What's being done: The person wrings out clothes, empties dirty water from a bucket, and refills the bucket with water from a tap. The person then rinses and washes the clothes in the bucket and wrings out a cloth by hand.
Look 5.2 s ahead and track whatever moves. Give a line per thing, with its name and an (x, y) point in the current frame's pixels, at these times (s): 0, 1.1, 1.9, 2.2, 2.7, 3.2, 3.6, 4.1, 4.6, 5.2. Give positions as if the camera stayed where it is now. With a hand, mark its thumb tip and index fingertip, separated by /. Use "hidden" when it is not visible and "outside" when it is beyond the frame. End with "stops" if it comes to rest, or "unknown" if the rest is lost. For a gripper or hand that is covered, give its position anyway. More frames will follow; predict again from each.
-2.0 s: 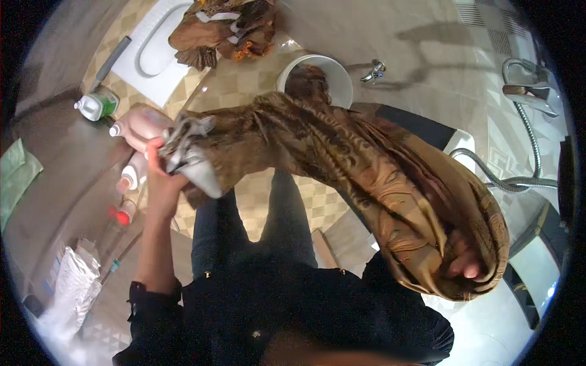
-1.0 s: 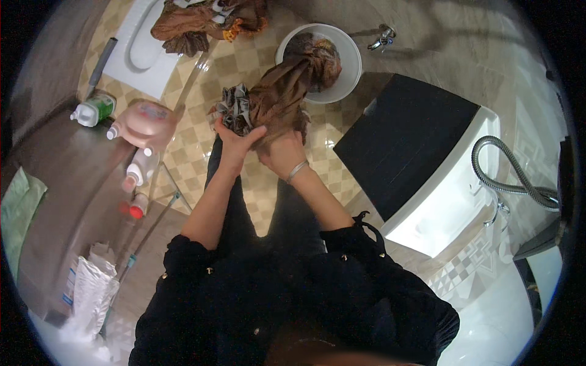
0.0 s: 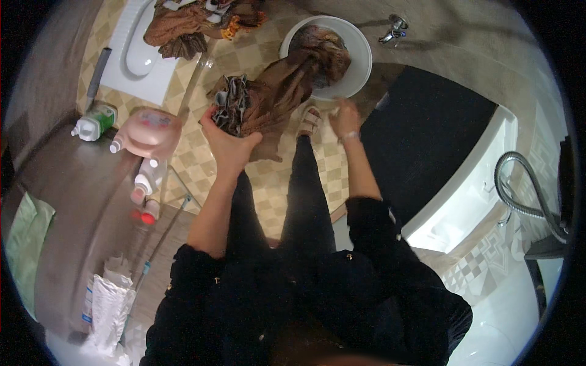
brown patterned curtain: (273, 91) (327, 145) (297, 138) (249, 108) (224, 89) (223, 94) (246, 83) (143, 159) hidden (151, 11)
left hand: (254, 132)/(215, 109) (257, 178)/(218, 144) (240, 162)/(199, 138) (191, 154)/(155, 142) (178, 132)/(144, 128) (183, 141)/(151, 134) (174, 148)/(138, 140) (156, 165)/(120, 153) (76, 172)/(55, 168) (105, 21)/(88, 41)
right hand: (329, 117)/(333, 101) (370, 146)/(360, 137) (322, 128)/(318, 121) (280, 101)/(280, 98) (312, 68)/(325, 70) (311, 75)/(312, 71) (394, 137)/(408, 114) unknown

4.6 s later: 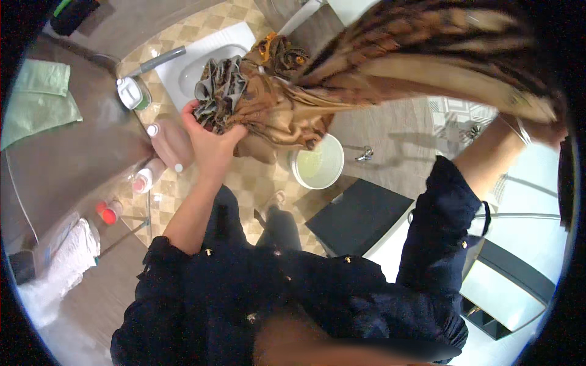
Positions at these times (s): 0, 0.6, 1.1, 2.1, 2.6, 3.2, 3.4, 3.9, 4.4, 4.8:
brown patterned curtain: (334, 82) (258, 71) (271, 85) (266, 85) (248, 100) stops
white bucket with green stripes: (317, 162) (317, 162) (317, 162) (317, 162) (317, 162) (307, 162) (308, 163) (301, 166) (277, 183) (269, 191)
left hand: (241, 126)/(201, 101) (259, 55)/(230, 47) (295, 80)/(287, 57) (278, 109)/(295, 92) (267, 139)/(281, 122) (273, 178)/(272, 163) (267, 188)/(265, 175) (279, 183)/(267, 173) (264, 197)/(257, 187) (257, 207)/(245, 200)

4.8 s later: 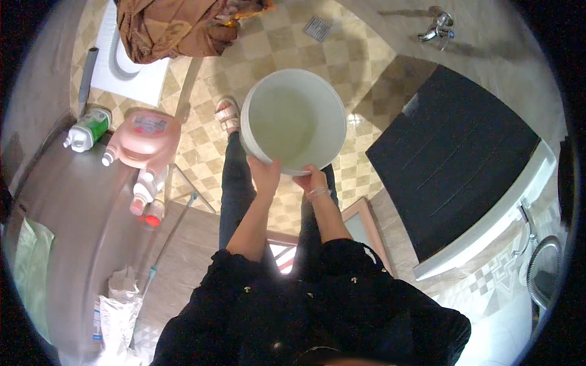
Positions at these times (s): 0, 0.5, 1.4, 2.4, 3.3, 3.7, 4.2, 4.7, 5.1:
white bucket with green stripes: (294, 122) (299, 113) (296, 108) (296, 105) (296, 103) (295, 102) stops
left hand: (277, 158)/(260, 152) (288, 142)/(272, 141) (289, 115)/(262, 121) (249, 167)/(236, 165) (250, 170)/(238, 167) (245, 172)/(234, 169) stops
right hand: (304, 166)/(300, 164) (318, 148)/(324, 148) (292, 130)/(297, 131) (299, 102)/(307, 100) (302, 96)/(311, 95) (302, 91)/(310, 90) (303, 87)/(314, 86) (304, 83)/(315, 82) (306, 78)/(318, 78)

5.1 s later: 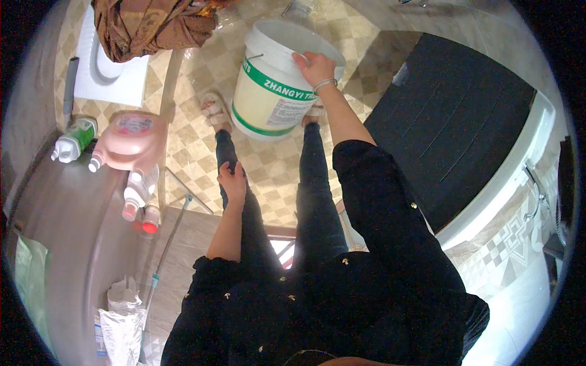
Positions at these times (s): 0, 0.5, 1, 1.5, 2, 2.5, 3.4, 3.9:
white bucket with green stripes: (284, 80) (285, 79) (285, 76) (282, 76) (280, 75) (272, 76) (271, 89) (270, 89)
left hand: (239, 163)/(228, 163) (241, 163)/(228, 162) (242, 162)/(230, 162) (241, 161)/(228, 160) (245, 151)/(235, 150) (253, 125)/(246, 128) (246, 129)/(249, 131) (247, 137)/(252, 138)
right hand: (292, 57)/(304, 57) (294, 51)/(306, 51) (300, 47)/(309, 44) (296, 43)/(311, 40) (296, 39)/(307, 35) (290, 32)/(303, 28) (298, 44)/(309, 39) (294, 49)/(304, 44)

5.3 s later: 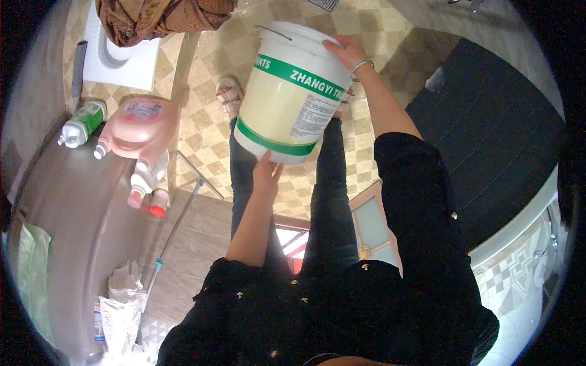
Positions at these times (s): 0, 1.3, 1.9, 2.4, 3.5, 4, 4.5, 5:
white bucket with green stripes: (292, 92) (372, 19) (370, 24) stops
left hand: (268, 151)/(272, 152) (271, 151)/(267, 146) (215, 173)/(212, 167) (214, 195)/(208, 193) (215, 195)/(206, 193) stops
right hand: (322, 44)/(336, 39) (371, 66)/(371, 58) outside/(452, 3) (461, 2)/(462, 8) outside/(466, 3) (465, 2)/(466, 3) (468, 4)/(473, 7) (470, 4)/(468, 2)

